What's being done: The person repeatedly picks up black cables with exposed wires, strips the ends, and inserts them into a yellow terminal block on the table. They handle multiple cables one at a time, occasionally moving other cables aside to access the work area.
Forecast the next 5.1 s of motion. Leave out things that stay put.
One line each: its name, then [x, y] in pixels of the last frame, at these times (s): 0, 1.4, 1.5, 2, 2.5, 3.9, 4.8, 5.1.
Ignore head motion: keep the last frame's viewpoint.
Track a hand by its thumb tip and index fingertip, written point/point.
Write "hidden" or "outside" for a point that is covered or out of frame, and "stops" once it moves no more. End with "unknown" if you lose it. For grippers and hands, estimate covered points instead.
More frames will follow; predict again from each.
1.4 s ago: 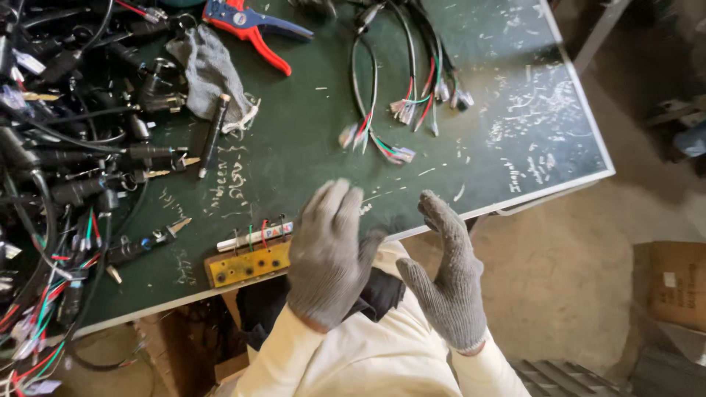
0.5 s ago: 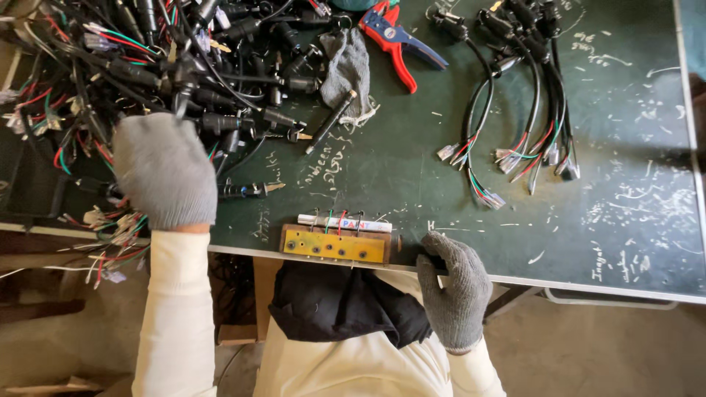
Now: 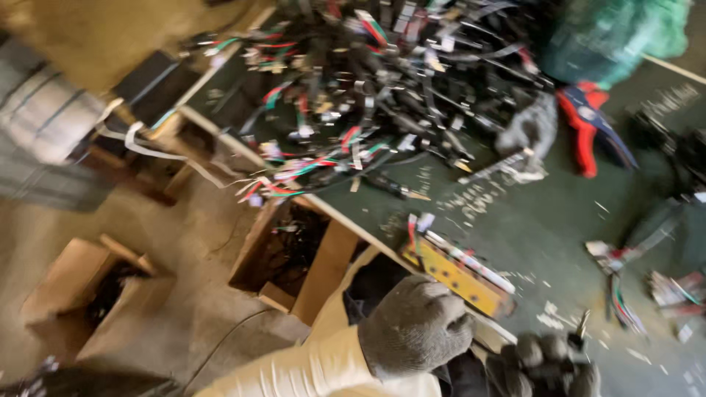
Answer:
black ignition switch cable with colored wires: [513, 353] [454, 352] [459, 355] [461, 358] stops
black-headed keys on a ring: [579, 334] [487, 372] [488, 365] [483, 371] [481, 356] [485, 360] [487, 366] [480, 363]
left hand: [462, 337]/[467, 329] [427, 330]/[425, 322] [433, 339]/[432, 331] [438, 337]/[441, 333] [446, 348]/[447, 340] [449, 349]/[452, 338] [455, 348]/[455, 339] [454, 344]/[455, 340]
right hand: [591, 372]/[551, 350] [454, 363]/[448, 334] [456, 354]/[449, 335] [449, 353]/[455, 338] [455, 350]/[457, 346] [459, 355]/[468, 340] [459, 354]/[465, 349] [453, 354]/[458, 350]

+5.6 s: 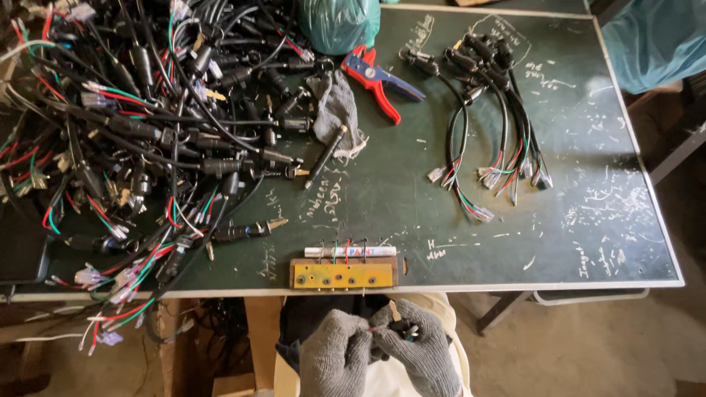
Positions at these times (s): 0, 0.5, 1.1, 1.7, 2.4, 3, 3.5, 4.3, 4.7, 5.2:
black ignition switch cable with colored wires: [385, 333] [386, 330] [384, 328] [386, 330] [381, 325] [378, 333] [367, 330] [363, 325] [357, 320] [347, 321]
black-headed keys on a ring: [399, 323] [404, 319] [401, 321] [401, 323] [399, 315] [399, 325] [393, 317] [387, 313] stops
left hand: [368, 330]/[364, 325] [370, 330]/[364, 324] [364, 327]/[358, 321] [366, 332]/[359, 327] [363, 329]/[359, 324] [348, 338]/[346, 336] [343, 329]/[343, 330] [339, 327]/[339, 331] [330, 311]/[327, 317] [316, 307]/[312, 316]
right hand: [378, 333]/[378, 328] [381, 327]/[383, 324] [378, 328]/[380, 323] [376, 334]/[379, 328] [381, 327]/[371, 318] [384, 336]/[366, 328] [372, 315]/[363, 318] [363, 313]/[357, 315] [362, 309]/[360, 304] [361, 311]/[358, 307]

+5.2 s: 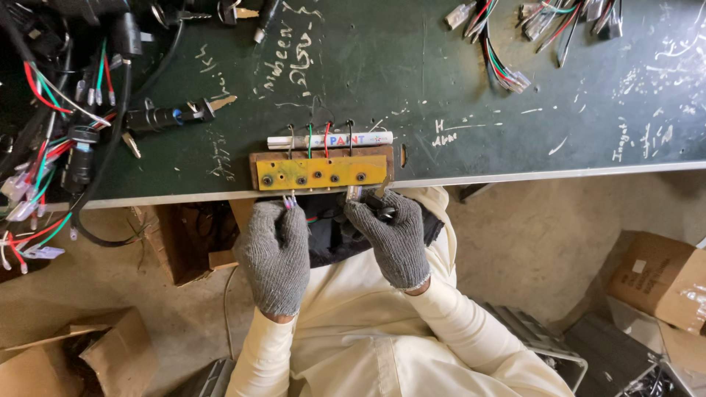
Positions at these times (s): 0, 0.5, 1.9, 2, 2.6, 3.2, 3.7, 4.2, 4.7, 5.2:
black ignition switch cable with colored wires: [334, 218] [335, 219] [353, 221] [352, 222] [351, 223] [346, 225] [347, 237] [350, 245] [353, 243] [346, 239]
black-headed keys on a ring: [381, 205] [381, 206] [378, 206] [377, 206] [377, 207] [384, 208] [385, 228] [384, 240] [381, 243] [357, 256]
left hand: [294, 206]/[290, 217] [297, 208]/[289, 212] [331, 206]/[319, 218] [332, 206]/[320, 218] [337, 199]/[323, 207] [295, 198]/[296, 207] [320, 204]/[307, 204] [318, 202]/[304, 203] [322, 210]/[308, 210] [371, 271]/[348, 259]
right hand: [351, 206]/[347, 201] [351, 207]/[347, 204] [349, 207]/[349, 200] [349, 207]/[349, 201] [348, 209]/[348, 202] [355, 210]/[351, 208] [356, 235]/[350, 233] [354, 254]/[352, 247] [350, 254]/[345, 242] [336, 284]/[330, 254]

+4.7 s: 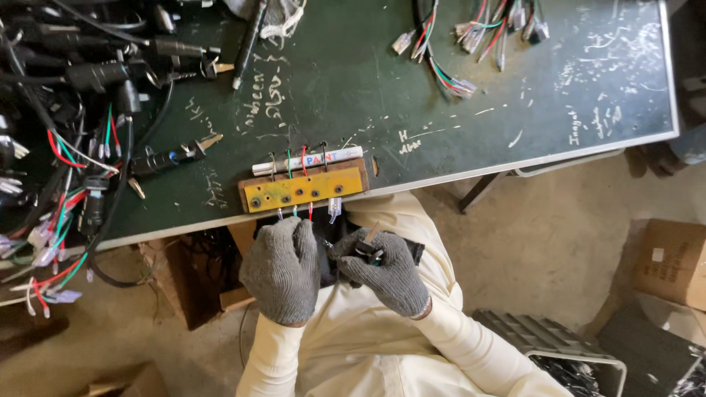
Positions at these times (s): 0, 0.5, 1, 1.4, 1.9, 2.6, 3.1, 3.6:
black ignition switch cable with colored wires: [340, 251] [331, 247] [324, 244] [323, 241] [319, 239] [324, 250] [336, 243] [341, 258]
black-headed keys on a ring: [367, 249] [344, 261] [341, 255] [339, 259] [337, 252] [267, 255] [333, 270] [334, 290]
left hand: [306, 224]/[294, 225] [356, 272]/[334, 264] [348, 267]/[325, 274] [345, 267]/[321, 280] [346, 267]/[326, 265] [267, 255]/[268, 244] [336, 274]/[327, 263] [347, 292]/[346, 268]
right hand: [340, 263]/[335, 254] [328, 290]/[320, 264] [327, 285]/[336, 284] [329, 285]/[332, 279] [325, 280]/[334, 274] [329, 270]/[321, 259] [337, 261]/[331, 249] [346, 310]/[348, 300]

